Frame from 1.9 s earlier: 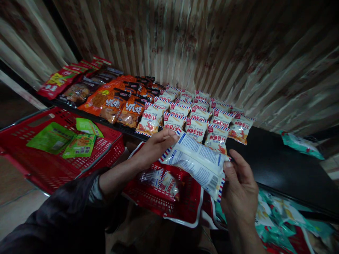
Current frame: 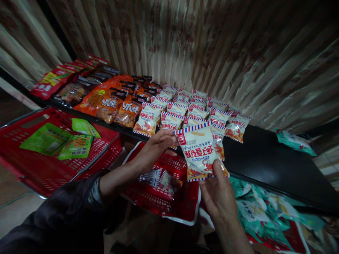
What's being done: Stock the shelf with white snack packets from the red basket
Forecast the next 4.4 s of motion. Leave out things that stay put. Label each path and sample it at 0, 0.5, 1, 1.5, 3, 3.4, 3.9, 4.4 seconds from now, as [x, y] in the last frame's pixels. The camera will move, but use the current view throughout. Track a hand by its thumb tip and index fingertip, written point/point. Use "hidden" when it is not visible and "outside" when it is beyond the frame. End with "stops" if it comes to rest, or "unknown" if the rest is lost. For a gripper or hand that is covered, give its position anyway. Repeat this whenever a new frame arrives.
white snack packet with striped edges: [202, 151] [188, 148] [188, 158] [200, 156] [204, 156] [203, 157] stops
left hand: [178, 139]/[176, 139] [189, 148]/[183, 140] [190, 154]/[184, 151] [198, 172]/[196, 159] [198, 168]/[198, 165] [197, 164]/[195, 164] [199, 168]/[196, 163] [199, 167]/[196, 162]
right hand: [216, 157]/[206, 152] [202, 160]/[196, 154] [203, 162]/[198, 154] [210, 157]/[205, 154] [212, 160]/[211, 152] [210, 158]/[210, 152] stops

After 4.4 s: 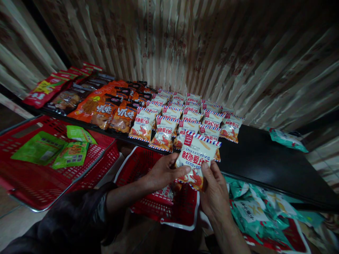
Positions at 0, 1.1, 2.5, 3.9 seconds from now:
white snack packet with striped edges: [197, 160] [196, 161] [188, 150] [214, 143]
left hand: [194, 170]/[192, 165] [192, 170]/[191, 167] [188, 148]/[191, 150] [210, 154]/[210, 146]
right hand: [204, 162]/[204, 154] [209, 160]/[202, 155] [197, 168]/[195, 159] [219, 160]/[218, 151]

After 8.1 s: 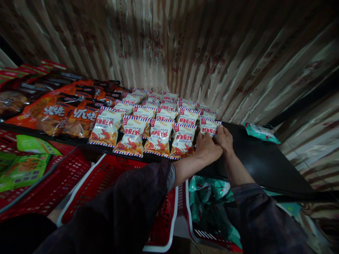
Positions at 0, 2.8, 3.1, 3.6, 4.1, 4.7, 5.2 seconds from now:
white snack packet with striped edges: [209, 131] [204, 136] stops
white snack packet with striped edges: hidden [134, 196] [139, 202] [146, 189] [142, 173] [155, 182] [156, 203]
right hand: [220, 125]/[216, 126] [142, 181]/[143, 187] [153, 185]/[154, 188] [174, 175]/[175, 171] [171, 163]/[171, 161] [182, 162]/[181, 154] [175, 166]/[176, 157]

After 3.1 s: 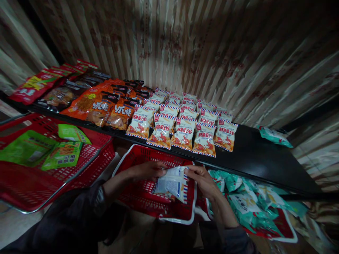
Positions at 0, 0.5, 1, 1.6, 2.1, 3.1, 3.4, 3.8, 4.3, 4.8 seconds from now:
white snack packet with striped edges: [172, 183] [185, 171] [180, 159] [192, 166] [196, 180] [174, 157] [172, 159] [171, 158] [173, 166] [185, 162]
left hand: [168, 174]/[168, 171] [170, 152]/[169, 151] [165, 141]/[162, 145] [171, 146]/[168, 151] [178, 168]/[182, 167] [174, 149]/[172, 146] [168, 142]/[171, 146] [167, 141]/[164, 150] [173, 146]/[166, 158] [182, 159]/[185, 160]
right hand: [184, 171]/[182, 175] [207, 162]/[204, 160] [203, 154]/[200, 152] [214, 152]/[211, 147] [209, 155]/[207, 149] [181, 162]/[178, 150] [176, 163]/[174, 151] [177, 161]/[175, 150] [190, 152]/[187, 158] [201, 148]/[197, 152]

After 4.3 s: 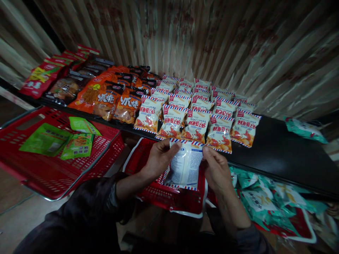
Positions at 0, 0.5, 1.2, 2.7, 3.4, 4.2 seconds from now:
white snack packet with striped edges: [185, 164] [198, 160] [188, 138] [185, 147] [195, 166] [176, 146]
left hand: [185, 144]/[177, 155] [195, 159]/[198, 158] [188, 145]/[188, 144] [180, 145]/[180, 136] [192, 161]/[196, 158] [162, 125]/[162, 137]
right hand: [203, 149]/[199, 155] [216, 144]/[211, 149] [196, 155]/[195, 140] [189, 171]/[190, 149] [210, 147]/[207, 146] [190, 165]/[182, 161]

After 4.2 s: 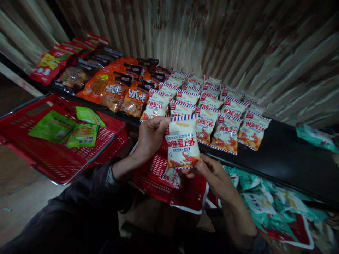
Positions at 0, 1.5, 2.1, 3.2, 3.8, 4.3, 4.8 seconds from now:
white snack packet with striped edges: [183, 142] [187, 138] [187, 136] [189, 152] [209, 148] [227, 145] [277, 138]
left hand: [171, 120]/[169, 132] [174, 122]/[170, 127] [170, 121]/[168, 124] [185, 132]/[182, 132] [203, 160]/[202, 141] [226, 148]/[224, 140] [270, 141]/[257, 132]
right hand: [196, 161]/[187, 157] [189, 158]/[190, 155] [190, 159]/[188, 157] [192, 160]/[194, 142] [215, 154]/[214, 139] [231, 151]/[230, 137] [283, 147]/[277, 139]

